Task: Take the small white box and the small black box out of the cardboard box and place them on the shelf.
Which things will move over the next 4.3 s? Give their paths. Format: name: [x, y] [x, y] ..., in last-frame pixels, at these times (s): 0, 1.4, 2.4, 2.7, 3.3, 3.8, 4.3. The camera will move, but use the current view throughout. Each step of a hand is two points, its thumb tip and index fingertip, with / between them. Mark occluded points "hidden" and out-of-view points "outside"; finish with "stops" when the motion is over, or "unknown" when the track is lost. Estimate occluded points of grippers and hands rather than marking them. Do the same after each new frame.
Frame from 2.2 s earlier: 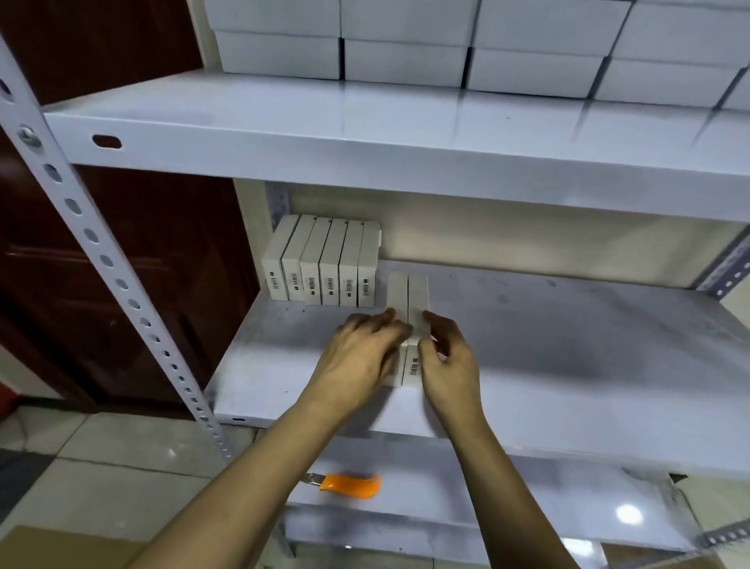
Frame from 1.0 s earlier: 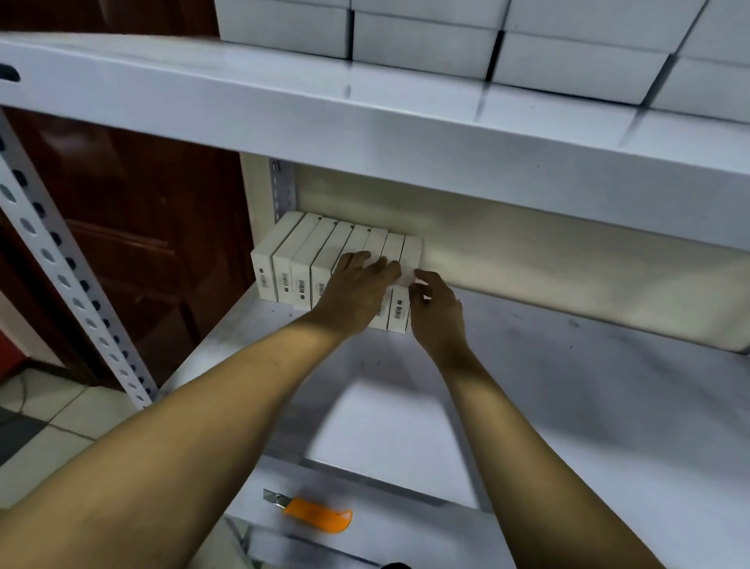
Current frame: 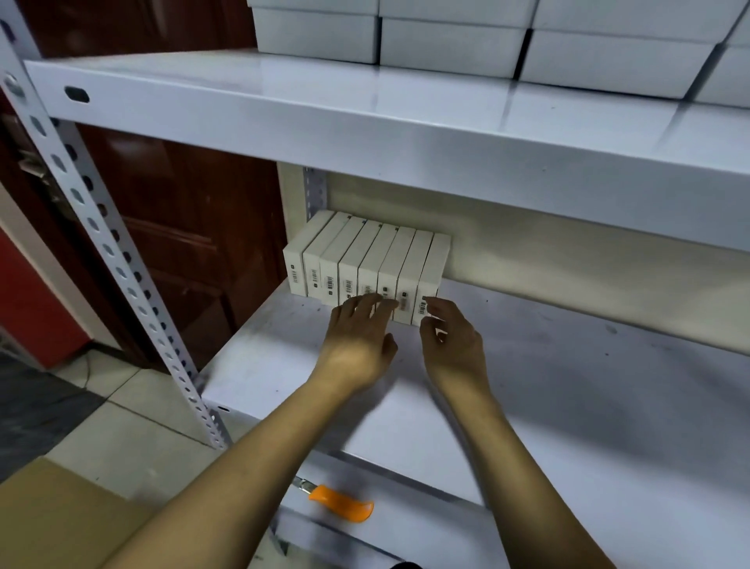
left hand: [385, 339]/[389, 306] [52, 526]/[56, 480] outside outside outside outside outside
right hand: [429, 318]/[428, 299] [123, 464]/[111, 442] outside outside outside outside outside

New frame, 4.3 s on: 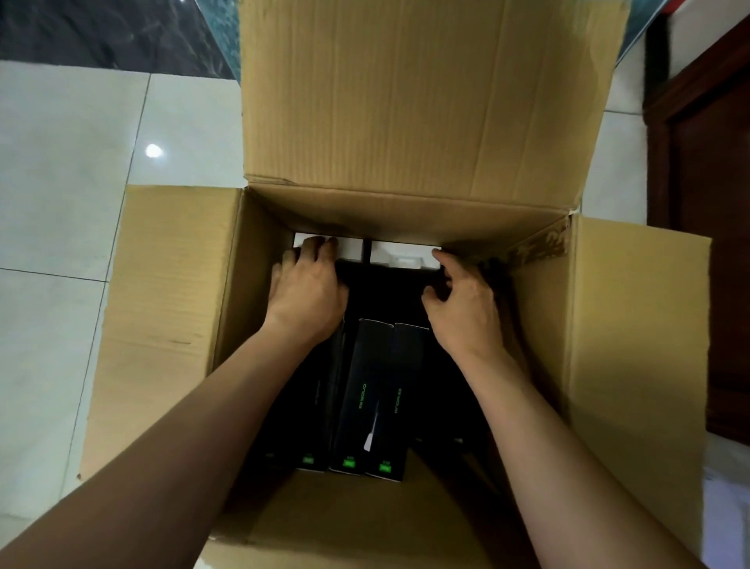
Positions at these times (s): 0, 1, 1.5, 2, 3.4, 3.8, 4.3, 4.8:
small white box: [333, 248] [346, 270] [344, 278] [334, 281] hidden hidden hidden hidden
small white box: [404, 256] [401, 277] [423, 275] [462, 275] hidden hidden hidden hidden
left hand: [339, 279]/[329, 236] [328, 272]/[330, 243] [328, 296]/[328, 258] [298, 326]/[301, 260] unknown
right hand: [427, 288]/[436, 248] [428, 293]/[426, 267] [440, 302]/[450, 277] [477, 315]/[517, 274] unknown

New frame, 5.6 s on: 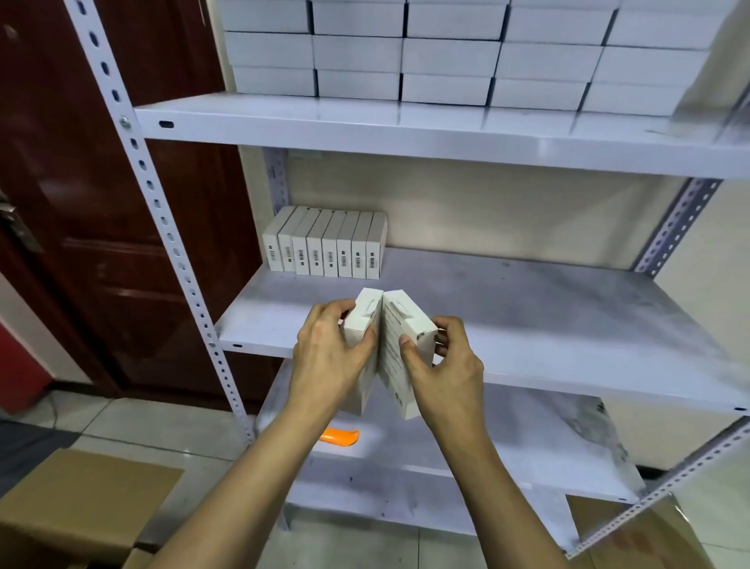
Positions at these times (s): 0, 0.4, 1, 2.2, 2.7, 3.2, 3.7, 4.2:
small white box: [363, 344] [399, 345] [413, 343] [396, 309] [388, 293] [388, 269] [390, 251] [389, 244]
small white box: [405, 348] [431, 345] [435, 345] [414, 312] [408, 295] [403, 272] [403, 254] [403, 247]
left hand: [373, 324]/[356, 299] [414, 312]/[391, 298] [413, 318]/[409, 297] [402, 325]/[398, 297] [386, 309]/[394, 283] [374, 289]/[381, 272] [380, 259]/[389, 241] [380, 254]/[388, 235]
right hand: [408, 336]/[428, 325] [424, 323]/[447, 312] [438, 337]/[447, 310] [417, 322]/[420, 296] [409, 305]/[416, 285] [407, 272]/[407, 262] [412, 253]/[411, 248] [414, 247]/[409, 241]

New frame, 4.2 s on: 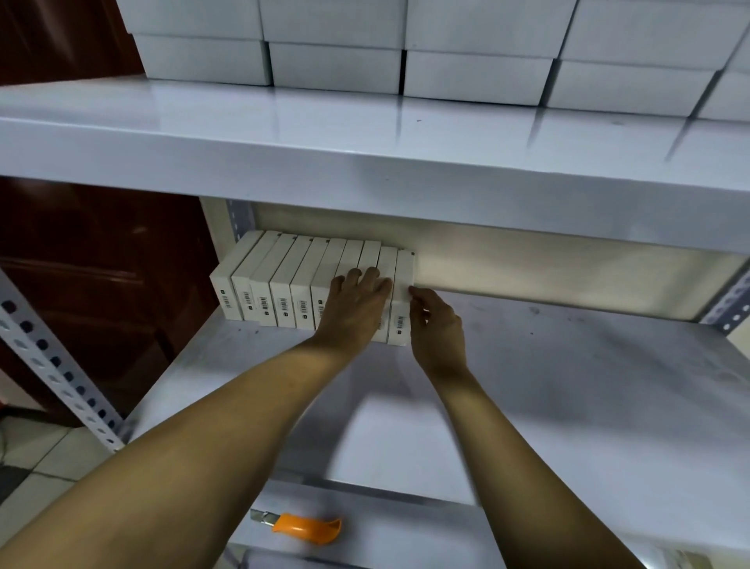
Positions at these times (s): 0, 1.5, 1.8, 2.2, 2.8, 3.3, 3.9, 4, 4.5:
left hand: [371, 307]/[382, 280] [317, 365]/[311, 330] [257, 396]/[250, 361] [142, 491]/[137, 447] outside outside outside outside outside
right hand: [418, 302]/[412, 290] [356, 344]/[351, 320] [293, 363]/[285, 339] [188, 430]/[175, 405] outside outside outside outside outside

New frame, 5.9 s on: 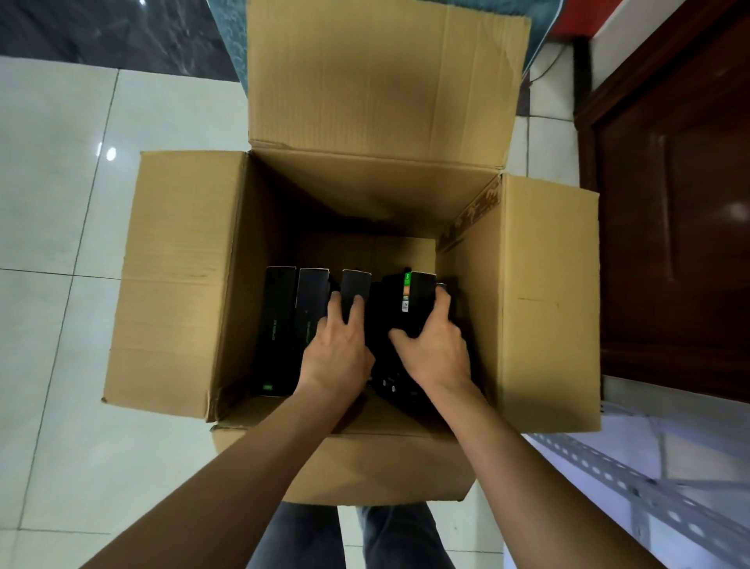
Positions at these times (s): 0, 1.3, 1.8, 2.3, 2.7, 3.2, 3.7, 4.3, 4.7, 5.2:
small black box with green marks: [354, 311] [342, 279] [377, 259] [466, 254] outside hidden hidden hidden hidden hidden
small black box with green marks: [409, 319] [443, 307] [518, 321] [689, 447] outside hidden hidden hidden hidden hidden
left hand: [369, 343]/[358, 287] [362, 351]/[364, 278] [394, 359]/[406, 255] [460, 402]/[539, 246] unknown
right hand: [396, 329]/[440, 286] [426, 328]/[483, 278] [488, 344]/[570, 299] [638, 459]/outside unknown

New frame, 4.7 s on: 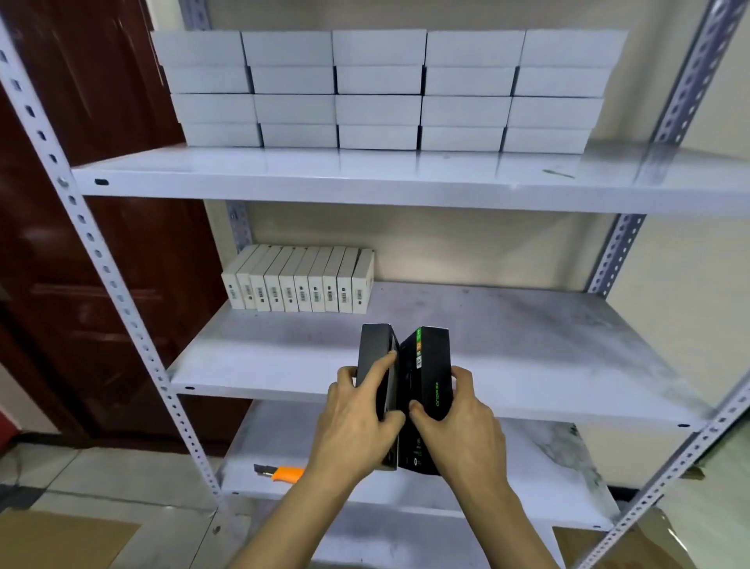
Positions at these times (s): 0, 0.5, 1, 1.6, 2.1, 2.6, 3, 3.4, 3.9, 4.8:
small black box with green marks: [377, 387] [394, 346] [389, 311] [390, 288] [422, 269] [433, 270] [428, 265] [426, 261] [410, 256] [410, 256]
small black box with green marks: [424, 393] [425, 373] [423, 358] [429, 333] [444, 310] [442, 294] [439, 284] [438, 281] [436, 273] [436, 273]
left hand: [395, 406]/[392, 346] [410, 377]/[387, 327] [408, 346]/[397, 319] [409, 332]/[407, 307] [425, 308]/[422, 292] [424, 290]/[420, 277] [421, 279]/[418, 268] [421, 278]/[417, 268] [378, 281]/[374, 266] [358, 301]/[354, 275]
right hand: [415, 398]/[445, 369] [411, 369]/[438, 347] [425, 340]/[437, 328] [440, 329]/[446, 321] [451, 313]/[454, 297] [451, 295]/[448, 282] [449, 283]/[446, 272] [445, 280]/[443, 270] [406, 256]/[403, 245] [365, 271]/[365, 275]

